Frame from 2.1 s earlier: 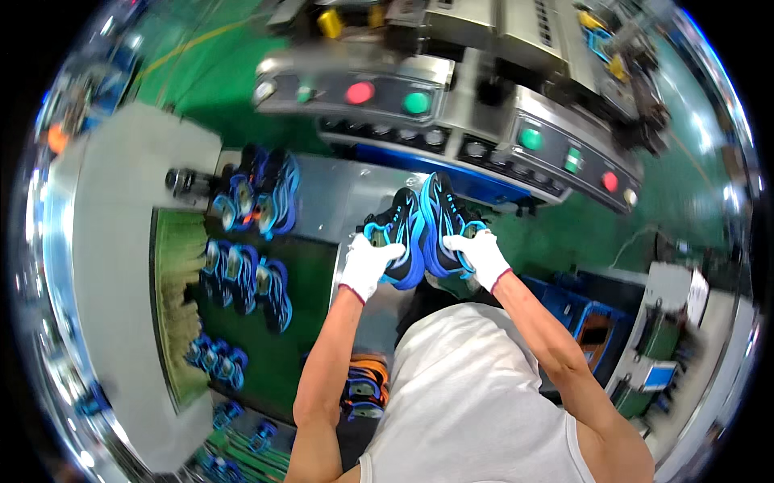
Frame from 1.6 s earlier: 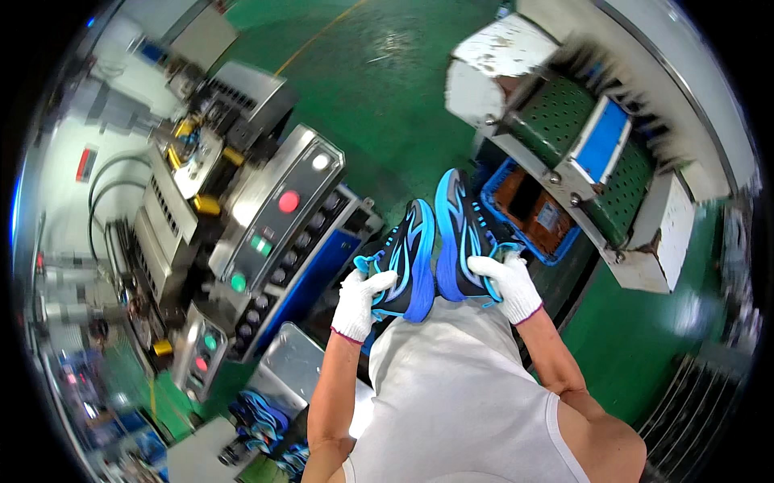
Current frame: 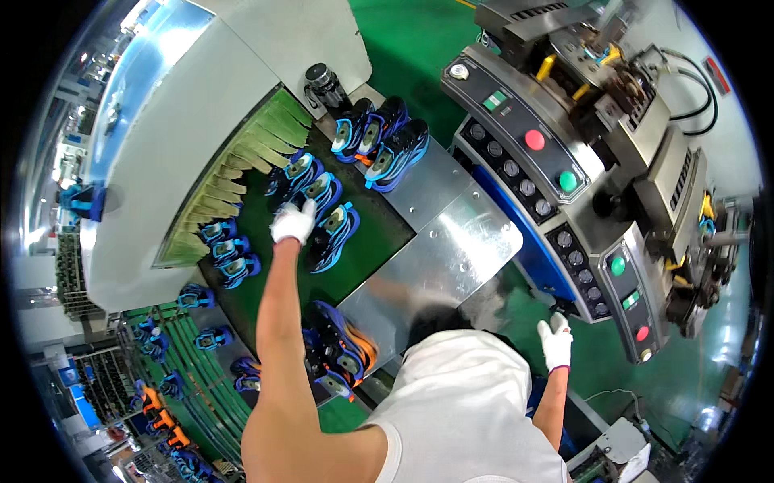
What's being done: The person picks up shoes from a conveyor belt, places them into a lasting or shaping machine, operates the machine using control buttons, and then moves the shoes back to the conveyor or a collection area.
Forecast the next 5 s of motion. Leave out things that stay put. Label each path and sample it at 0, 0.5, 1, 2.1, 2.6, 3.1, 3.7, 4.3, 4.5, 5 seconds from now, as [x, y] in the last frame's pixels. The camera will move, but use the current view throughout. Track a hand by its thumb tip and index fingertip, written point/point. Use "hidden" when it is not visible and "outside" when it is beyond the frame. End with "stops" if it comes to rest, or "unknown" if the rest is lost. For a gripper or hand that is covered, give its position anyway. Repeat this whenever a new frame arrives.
black and blue sneaker: [334, 235] [367, 239] [578, 226] [667, 208] [655, 215] [591, 58] [572, 75] [588, 60] stops
black and blue sneaker: hidden [596, 51] [596, 51] [588, 63] [585, 65] [464, 166] [409, 256] [418, 250] [414, 265] [414, 265]
left hand: [311, 202]/[294, 212] [374, 245]/[370, 239] [544, 142]/[544, 104] [578, 75]/[586, 54] [590, 60]/[587, 39] [459, 181]/[451, 152] [421, 272]/[406, 261] [433, 252]/[414, 232] [375, 157]/[357, 141] [388, 132]/[374, 118]
right hand: [542, 325]/[557, 314] [456, 289]/[470, 254] [564, 260]/[558, 249] [654, 261]/[646, 223] [645, 261]/[645, 233] [589, 59]/[593, 60] [560, 63]/[561, 65] [534, 203]/[551, 162] [538, 226]/[561, 185] [518, 366]/[541, 357]

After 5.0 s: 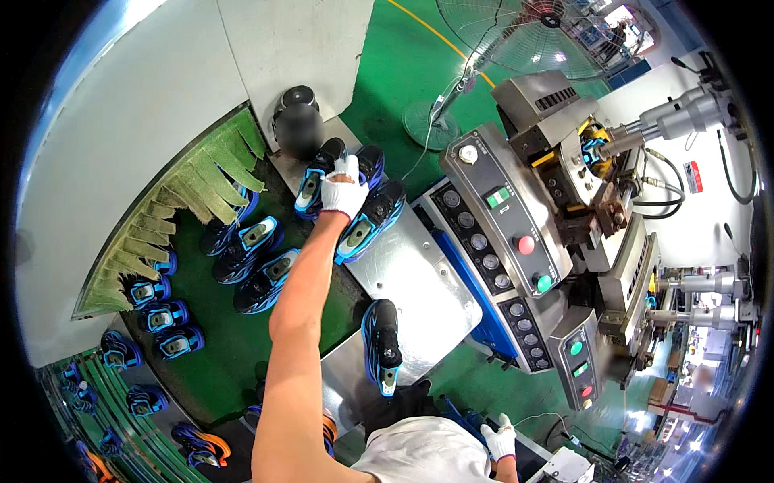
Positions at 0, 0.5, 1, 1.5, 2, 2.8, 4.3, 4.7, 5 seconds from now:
black and blue sneaker: [652, 299] [652, 299] [652, 299] [652, 299] [652, 299] [652, 299] [597, 343] [449, 330] [437, 318]
black, purple and orange sneaker: [363, 171] [306, 274] outside [233, 467] [238, 471] stops
black and blue sneaker: [179, 344] [179, 344] [179, 344] [179, 344] [186, 344] [543, 370] [652, 326] [627, 296] [656, 308]
left hand: [366, 182]/[353, 163] [298, 308]/[267, 294] outside [222, 454]/[206, 462] [168, 343]/[165, 345] [547, 349]/[541, 347] [588, 339]/[589, 324] [440, 350]/[417, 327] [437, 348]/[414, 327]
right hand: [482, 428]/[501, 415] [493, 386]/[505, 368] [504, 351]/[507, 335] [502, 346]/[508, 324] [514, 404]/[523, 388] [519, 401]/[525, 352] [650, 323]/[646, 320] [622, 285]/[618, 287] [615, 314]/[631, 304]

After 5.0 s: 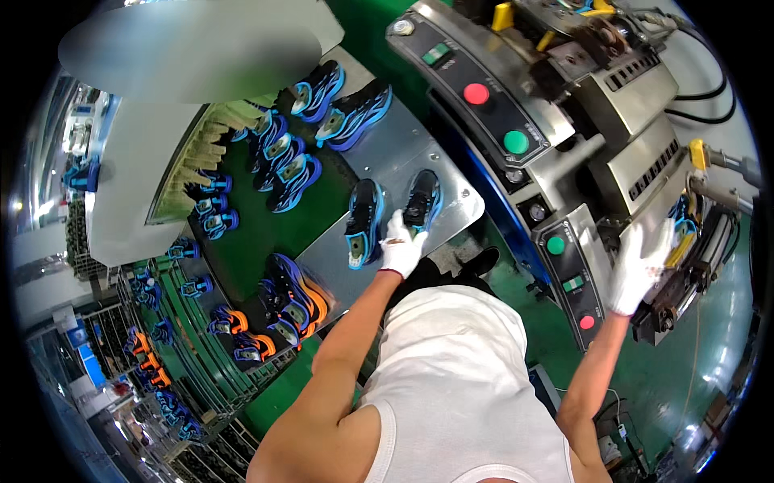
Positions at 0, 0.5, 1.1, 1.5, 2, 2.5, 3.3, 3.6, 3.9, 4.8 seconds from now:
black and blue sneaker: [364, 221] [371, 214] [414, 221] [523, 364] outside outside hidden hidden hidden hidden
black and blue sneaker: [421, 203] [422, 214] [448, 249] [505, 400] outside outside hidden hidden hidden hidden
black and blue sneaker: [294, 182] [294, 182] [294, 182] [294, 182] [294, 182] [294, 182] [309, 192] [344, 212] [429, 217] [616, 212]
left hand: [424, 236]/[400, 211] [383, 249]/[357, 228] [414, 237]/[415, 218] [489, 367]/[506, 345] [528, 482]/outside [498, 358]/[510, 346] [305, 184]/[303, 185] [351, 207]/[348, 205] [445, 153]/[448, 115] [565, 14]/outside
right hand: [635, 224]/[664, 220] [433, 235]/[465, 207] [449, 261]/[454, 269] [488, 409]/[494, 403] outside [522, 420]/[528, 422] [489, 288]/[509, 275] [375, 241]/[387, 206] [419, 223]/[441, 208] [609, 254]/[612, 221]

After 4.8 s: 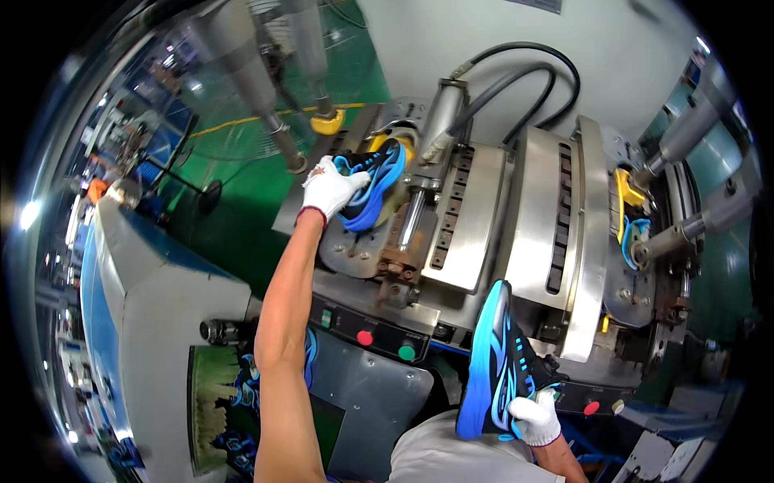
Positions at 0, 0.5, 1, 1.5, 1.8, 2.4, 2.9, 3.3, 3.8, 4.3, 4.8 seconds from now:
black and blue sneaker: [369, 184] [303, 393] [366, 461] [354, 449] [355, 447] [362, 448] [359, 452] stops
black and blue sneaker: [502, 362] [358, 208] [396, 179] [395, 169] [376, 163] stops
black and blue sneaker: [258, 469] [258, 469] [258, 469] [258, 469] [258, 469] [258, 469] [258, 469] [258, 469] [278, 473] [362, 476] [586, 452]
left hand: [365, 179]/[331, 164] [310, 412]/[283, 405] [375, 465]/[360, 478] [372, 456]/[358, 465] [376, 451]/[359, 457] [383, 467]/[361, 458] [375, 472]/[355, 460] [264, 471]/[252, 478] [268, 466]/[274, 466] [392, 464]/[385, 447] [575, 345]/[576, 315]
right hand: [509, 405]/[511, 357] [363, 197]/[367, 186] [385, 162]/[386, 159] [376, 165]/[383, 158] [387, 345]/[365, 314] [298, 350]/[294, 335] [302, 333]/[296, 329] [305, 325]/[292, 315] [351, 440]/[340, 417] [383, 465]/[383, 445] [576, 460]/[575, 448]

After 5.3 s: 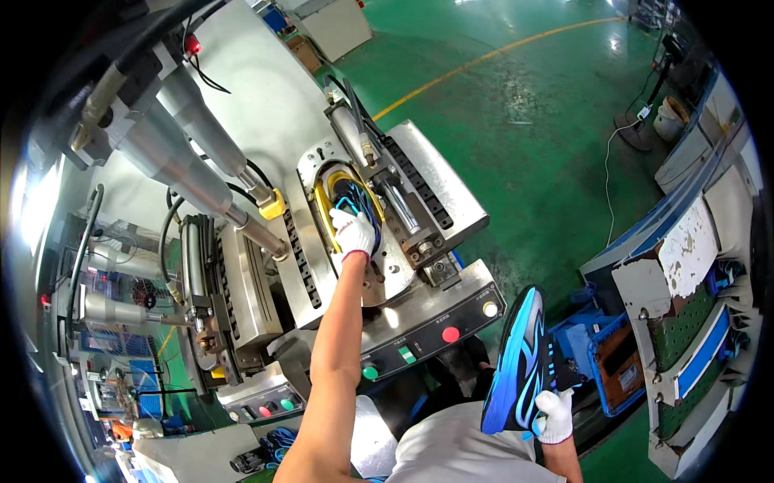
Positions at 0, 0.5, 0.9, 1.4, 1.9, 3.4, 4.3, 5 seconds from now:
black and blue sneaker: outside outside outside outside outside [696, 373] [647, 440] [647, 440]
black and blue sneaker: [356, 208] [332, 303] [363, 461] [375, 452] [370, 463] [689, 427] hidden hidden
black and blue sneaker: [524, 362] [394, 250] [361, 204] [327, 223] [326, 199] stops
left hand: [360, 212]/[330, 207] [314, 337]/[304, 318] [359, 474]/[348, 470] [396, 451]/[384, 467] outside [658, 365]/[671, 324] outside outside
right hand: [537, 392]/[535, 360] [409, 265]/[416, 254] [354, 205]/[365, 200] [339, 249]/[335, 214] [384, 420]/[350, 398] [663, 430]/[678, 428] [507, 373]/[510, 358] [404, 429]/[402, 407]

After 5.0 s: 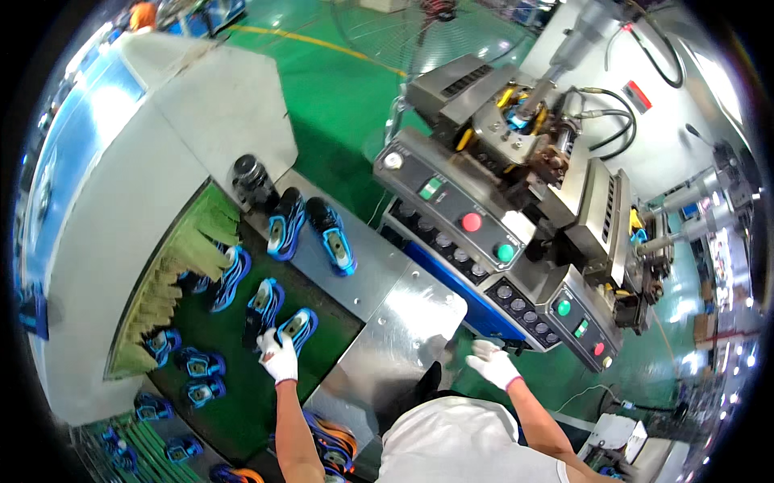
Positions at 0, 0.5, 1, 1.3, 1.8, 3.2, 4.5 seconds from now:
black and blue sneaker: [521, 116] [521, 116] [521, 116] [496, 129] [500, 145] [396, 319] [391, 331]
black and blue sneaker: [331, 235] [331, 235] [331, 235] [331, 235] [331, 235] [331, 235] [364, 373]
black and blue sneaker: [291, 333] [383, 323] [571, 285] [581, 291] [561, 197] [515, 131] hidden
left hand: [283, 333]/[276, 330] [426, 336]/[426, 323] [506, 147]/[500, 126] [497, 144]/[478, 123] [481, 159]/[459, 135] [412, 340]/[384, 329] [374, 396]/[347, 392]
right hand: [469, 364]/[476, 347] [407, 348]/[404, 331] [587, 311]/[571, 280] [595, 317]/[585, 290] [574, 212]/[569, 197] [475, 274]/[485, 237] [488, 353]/[491, 333]

